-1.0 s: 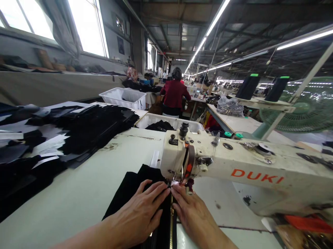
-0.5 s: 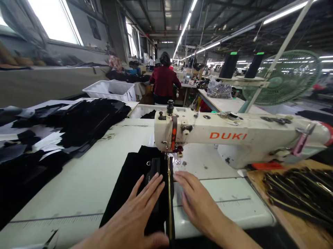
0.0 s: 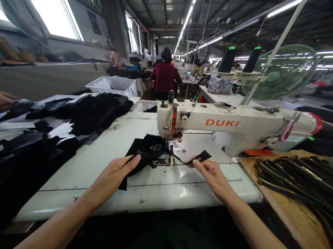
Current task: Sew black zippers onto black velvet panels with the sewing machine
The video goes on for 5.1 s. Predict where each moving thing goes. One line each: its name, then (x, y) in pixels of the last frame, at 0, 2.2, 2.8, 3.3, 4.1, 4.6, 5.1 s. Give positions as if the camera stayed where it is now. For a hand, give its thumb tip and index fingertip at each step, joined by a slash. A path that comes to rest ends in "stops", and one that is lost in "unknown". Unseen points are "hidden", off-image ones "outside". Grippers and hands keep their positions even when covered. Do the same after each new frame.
black velvet panel with leather tab and gold ring: (143, 155) (141, 152) (143, 155) (143, 156) (144, 152) (144, 145) (145, 139)
black zipper with gold teeth: (175, 158) (169, 161) (169, 166) (169, 167) (168, 160) (168, 155) (168, 148)
left hand: (141, 157)/(141, 169) (163, 178)/(177, 170) (164, 195)/(175, 169) (165, 201)/(173, 171) (165, 184)/(176, 166) (164, 180)/(172, 155) (163, 178)/(170, 154)
right hand: (192, 160)/(187, 168) (177, 153)/(169, 147) (174, 148)/(173, 148) (175, 147)/(173, 147) (174, 158)/(166, 151) (176, 156)/(165, 148) (175, 157)/(165, 152)

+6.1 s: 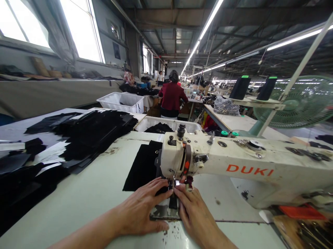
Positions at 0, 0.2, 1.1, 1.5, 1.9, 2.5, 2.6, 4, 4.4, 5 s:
black velvet panel with leather tab and gold ring: (146, 167) (145, 167) outside (204, 207) (204, 211) (210, 210) (213, 211) (220, 228) stops
black zipper with gold teeth: (174, 183) (174, 183) (149, 209) (173, 207) (174, 212) (181, 214) (183, 215) (185, 221) stops
plain black velvet panel: hidden hidden (87, 136) (98, 134) (96, 135) (95, 134) (92, 139) outside outside outside
left hand: (166, 231)/(173, 190) (167, 230)/(174, 190) (140, 206)/(141, 206) (103, 141)/(102, 137) (99, 141)/(97, 141) (102, 144)/(99, 143) (105, 150)/(102, 151) (149, 214)/(146, 210) (135, 214)/(135, 221) (168, 204)/(166, 206)
right hand: (184, 205)/(173, 189) (184, 205)/(173, 189) (166, 239)/(160, 223) (199, 212)/(188, 207) (187, 213)/(182, 207) (198, 203)/(178, 201) (198, 203)/(179, 200) outside/(166, 234) outside unknown

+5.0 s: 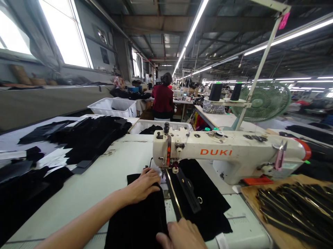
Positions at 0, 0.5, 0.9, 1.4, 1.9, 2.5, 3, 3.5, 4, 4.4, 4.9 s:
black velvet panel with leather tab and gold ring: (199, 196) (192, 203) (193, 202) (191, 201) (189, 193) (189, 192) (188, 191) (188, 190) (188, 191) (188, 188) (189, 187)
black zipper with gold teeth: (174, 196) (165, 203) (164, 202) (164, 203) (165, 197) (165, 197) (165, 196) (164, 195) (165, 195) (165, 193) (166, 192)
plain black velvet panel: (139, 216) (135, 209) (136, 201) (135, 196) (135, 187) (138, 186) (139, 183) stops
left hand: (161, 187)/(159, 189) (161, 191)/(161, 191) (158, 198)/(165, 195) (158, 219)/(167, 195) (159, 205)/(168, 184) (160, 204)/(166, 183) (161, 205)/(167, 181) (160, 203)/(166, 180) (160, 202)/(165, 181) (162, 199)/(167, 179) (163, 196)/(167, 177)

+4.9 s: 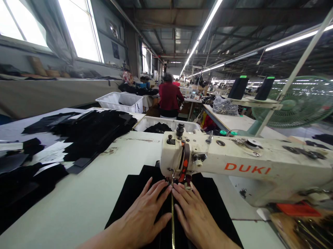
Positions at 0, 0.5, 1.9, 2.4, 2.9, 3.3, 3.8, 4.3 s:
black velvet panel with leather tab and gold ring: (204, 209) (212, 243) hidden (206, 217) (203, 198) (202, 189) (202, 186) (201, 186)
black zipper with gold teeth: (173, 211) (174, 232) hidden (173, 209) (173, 191) (172, 182) stops
plain black velvet panel: (140, 205) (132, 233) hidden (138, 206) (140, 192) (144, 180) (146, 174) (146, 174)
left hand: (169, 215)/(175, 189) outside unknown
right hand: (176, 206)/(169, 190) outside/(171, 247) unknown

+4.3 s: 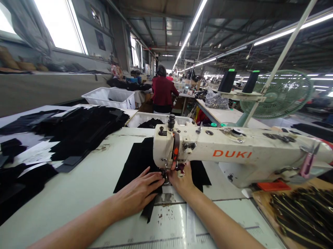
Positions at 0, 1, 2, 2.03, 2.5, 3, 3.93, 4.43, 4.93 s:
black velvet panel with leather tab and gold ring: (194, 174) (195, 173) (193, 168) (193, 167) hidden hidden hidden hidden hidden
black zipper with gold teeth: (166, 172) (166, 171) (159, 165) (159, 160) hidden hidden hidden hidden hidden
plain black velvet panel: (140, 167) (141, 162) (141, 158) (142, 155) hidden hidden hidden hidden hidden
left hand: (155, 193)/(168, 183) (152, 187)/(167, 179) (157, 187)/(162, 161) (157, 176)/(160, 155) (147, 157)/(147, 150) outside outside outside unknown
right hand: (171, 170)/(170, 173) (173, 184)/(164, 178) unknown

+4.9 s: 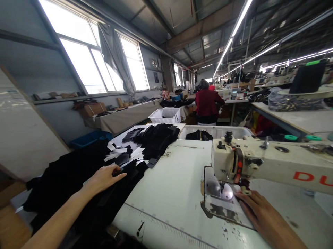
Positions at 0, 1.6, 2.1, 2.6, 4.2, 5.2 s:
black velvet panel with leather tab and white strip: hidden hidden (175, 194) (175, 194) (175, 194) (203, 209)
black zipper with gold teeth: hidden hidden hidden outside (236, 231) (240, 232)
right hand: (241, 203)/(235, 193) outside unknown

